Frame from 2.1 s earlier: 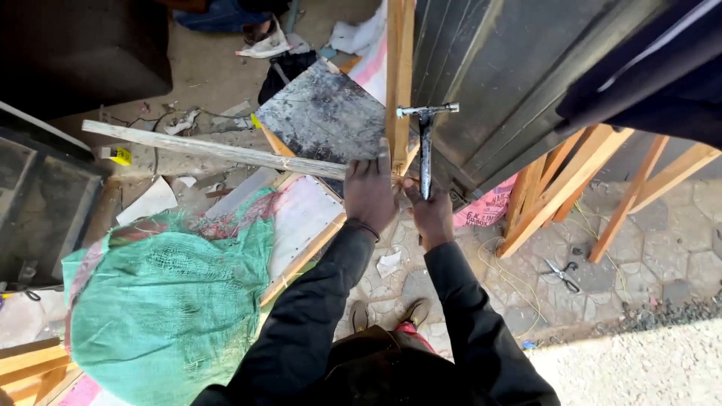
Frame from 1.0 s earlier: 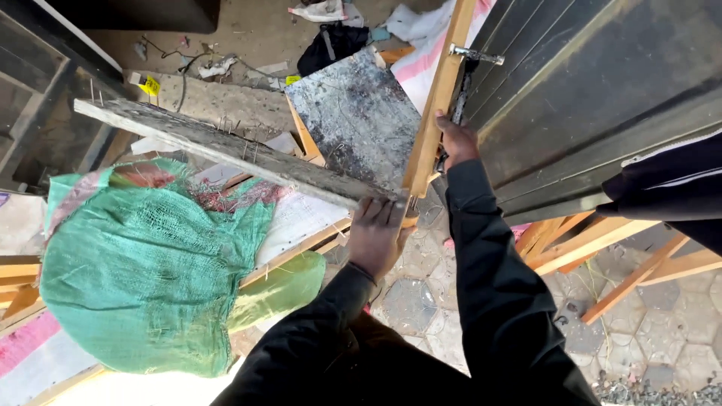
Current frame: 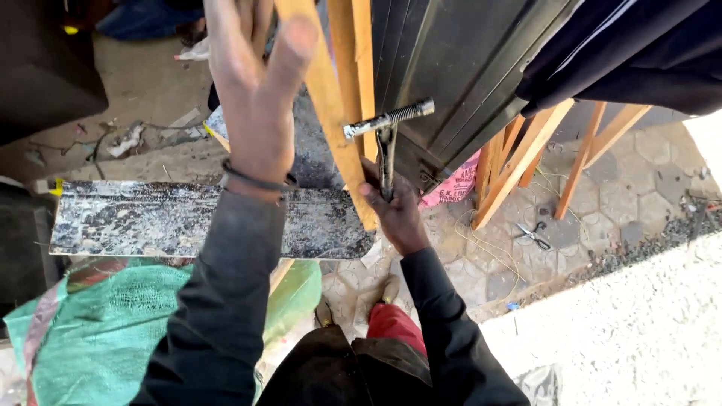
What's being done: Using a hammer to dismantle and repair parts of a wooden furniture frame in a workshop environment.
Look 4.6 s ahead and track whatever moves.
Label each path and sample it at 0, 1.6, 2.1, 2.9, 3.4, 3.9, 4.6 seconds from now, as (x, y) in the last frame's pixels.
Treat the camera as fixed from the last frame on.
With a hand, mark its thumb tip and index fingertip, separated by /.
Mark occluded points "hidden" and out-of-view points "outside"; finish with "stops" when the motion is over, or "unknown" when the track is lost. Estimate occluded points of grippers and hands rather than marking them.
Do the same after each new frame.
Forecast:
metal hammer with black handle: (386, 152) (438, 173) (416, 214) (377, 221) (378, 220) (457, 214) (375, 204)
pair of long wooden battens: (335, 79) (318, 58) outside (284, 29) (301, 4) (284, 44) (221, 54)
left hand: (308, 45)/outside outside outside outside outside outside (193, 7)/outside
right hand: (359, 186)/(362, 157) (405, 215)/(404, 217) (404, 255)/(404, 257) (385, 254)/(393, 270) (385, 250)/(399, 257) (417, 252)/(409, 268) (386, 240)/(404, 252)

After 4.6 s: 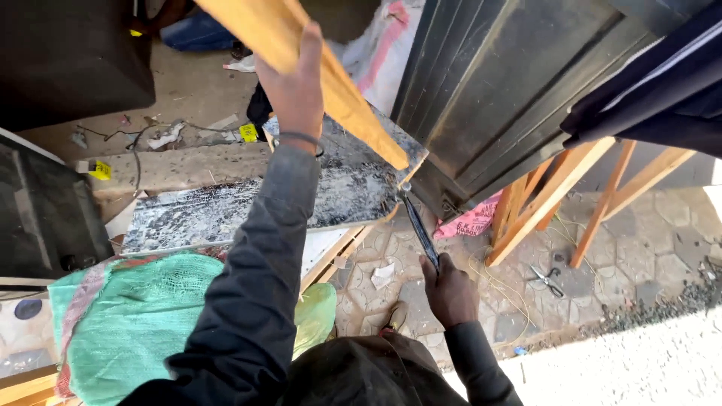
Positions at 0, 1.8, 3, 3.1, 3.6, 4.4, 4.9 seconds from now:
metal hammer with black handle: (416, 222) hidden (351, 145) stops
long speckled board with rounded end: (248, 212) (236, 214) (230, 214) (231, 213) (242, 210) (258, 214) (250, 212)
pair of long wooden battens: (310, 68) (358, 227) (334, 201) (337, 179) (526, 186) (495, 189) (470, 243)
left hand: (310, 26)/(279, 16) (342, 211)/(339, 204) (345, 215)/(348, 201) (347, 218)/(346, 198) (363, 222)/(345, 200) (396, 231)/(366, 211) (381, 244)/(360, 210)

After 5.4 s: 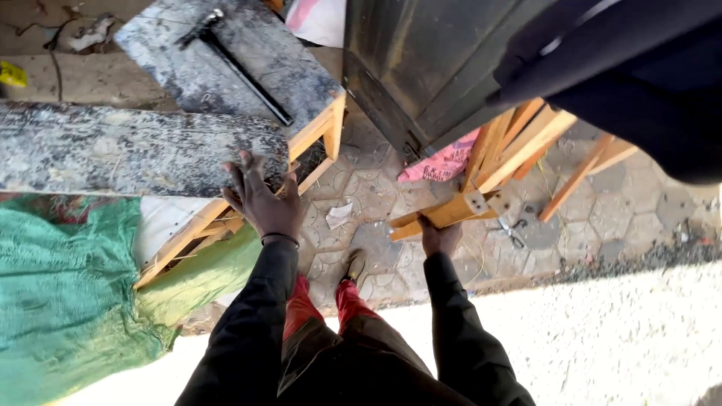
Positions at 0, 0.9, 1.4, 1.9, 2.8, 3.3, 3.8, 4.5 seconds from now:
metal hammer with black handle: (239, 70) (239, 70) (239, 70) (239, 70) (239, 70) (239, 70) (242, 57) (396, 143)
long speckled board with rounded end: (102, 150) (224, 153) (240, 150) (244, 155) (239, 161) (216, 160) (207, 169) (200, 161)
pair of long wooden battens: (449, 212) (503, 244) (544, 165) (356, 162) stops
left hand: (295, 175)/(264, 159) (390, 172)/(404, 169) (395, 172)/(408, 168) (400, 177)/(408, 170) (272, 141)/(242, 114) (247, 126)/(230, 114) (279, 178)/(247, 124) (299, 168)/(300, 119)
right hand: (414, 216)/(443, 210) (428, 234)/(454, 234) (504, 149)/(525, 147) (425, 168)/(407, 170) (413, 146)/(415, 155) (367, 120)/(390, 116) (281, 98)/(291, 65) (371, 184)/(381, 214)

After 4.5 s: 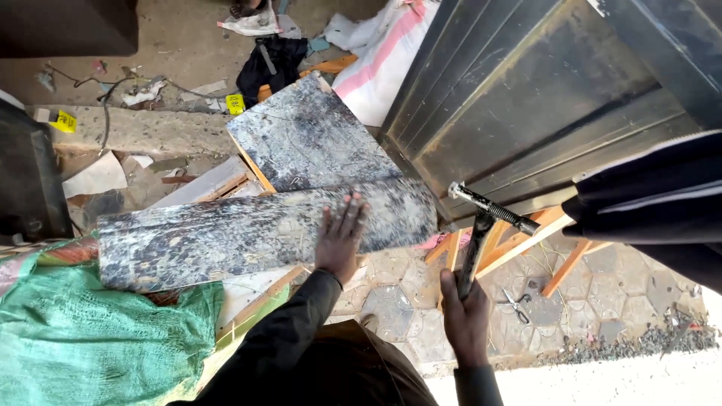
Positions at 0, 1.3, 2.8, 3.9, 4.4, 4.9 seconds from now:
metal hammer with black handle: (476, 242) (479, 237) (566, 186) (431, 232) (550, 300) (584, 211)
long speckled board with rounded end: (271, 231) (256, 228) (250, 227) stops
left hand: (353, 242)/(368, 203) (396, 237)/(373, 173) (390, 236)/(367, 173) stops
right hand: (443, 272)/(447, 298) (484, 286)/(474, 298) (525, 264)/(504, 291) (434, 267)/(447, 267) (457, 269)/(455, 272) (505, 271)/(482, 272)

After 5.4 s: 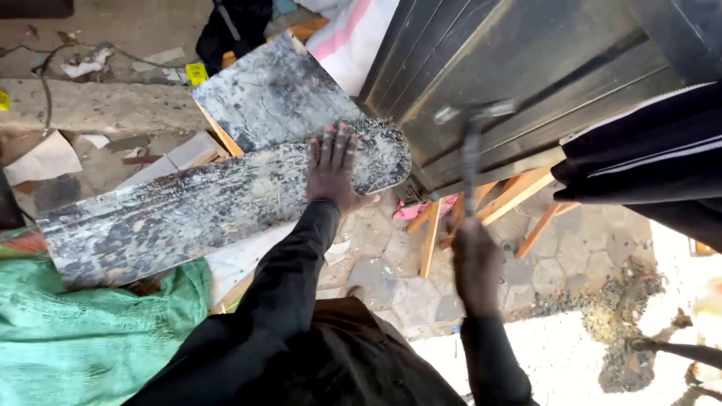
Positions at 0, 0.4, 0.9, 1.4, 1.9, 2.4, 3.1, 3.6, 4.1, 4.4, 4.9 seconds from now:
metal hammer with black handle: (470, 158) (434, 196) (569, 103) (437, 151) (683, 183) (622, 75) (703, 142) (484, 106) (433, 159) (607, 43) (456, 140)
long speckled board with rounded end: (231, 200) (237, 191) (230, 197) (244, 191) (244, 189) (240, 192) (235, 197) (231, 203) stops
left hand: (380, 194)/(359, 128) (382, 192)/(359, 128) (387, 189)/(357, 126) (388, 178)/(352, 123) (386, 177)/(350, 123) (385, 173)/(348, 121) (381, 171)/(343, 122) stops
right hand: (468, 214)/(458, 241) (423, 234)/(432, 246) (519, 197)/(497, 201) (447, 189)/(456, 198) (528, 211)/(529, 217) (554, 158)/(549, 172) (628, 168)/(587, 183) (496, 165)/(491, 188) (453, 208)/(457, 207) (548, 165)/(538, 179) (473, 189)/(479, 204)

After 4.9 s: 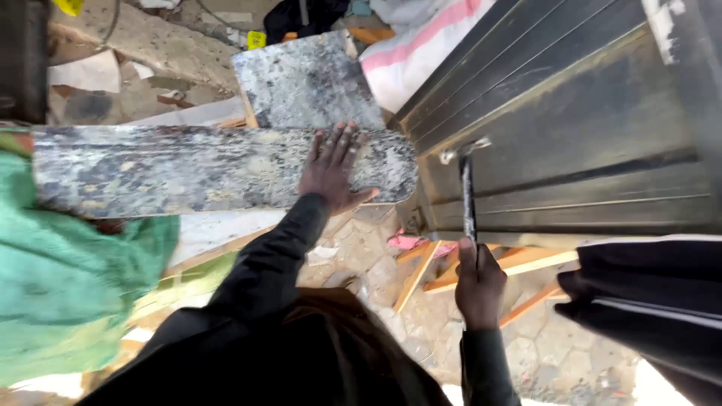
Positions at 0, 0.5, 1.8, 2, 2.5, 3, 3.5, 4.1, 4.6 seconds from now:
metal hammer with black handle: (468, 192) (478, 196) (437, 205) (465, 184) (430, 207) (612, 295) (503, 225) (419, 221) (404, 222)
left hand: (381, 194)/(364, 138) (381, 195)/(364, 138) (377, 193)/(360, 138) (374, 192)/(359, 136) (376, 189)/(359, 136) (374, 190)/(354, 134) (371, 209)/(358, 143) (369, 207)/(361, 142) (368, 199)/(364, 138)
right hand: (468, 246)/(470, 263) (484, 259)/(474, 255) (441, 259)/(446, 264) (464, 238)/(465, 259) (421, 253)/(428, 263) (504, 269)/(486, 268) (456, 273)/(440, 291) (397, 256)/(379, 276) (388, 236)/(388, 250)

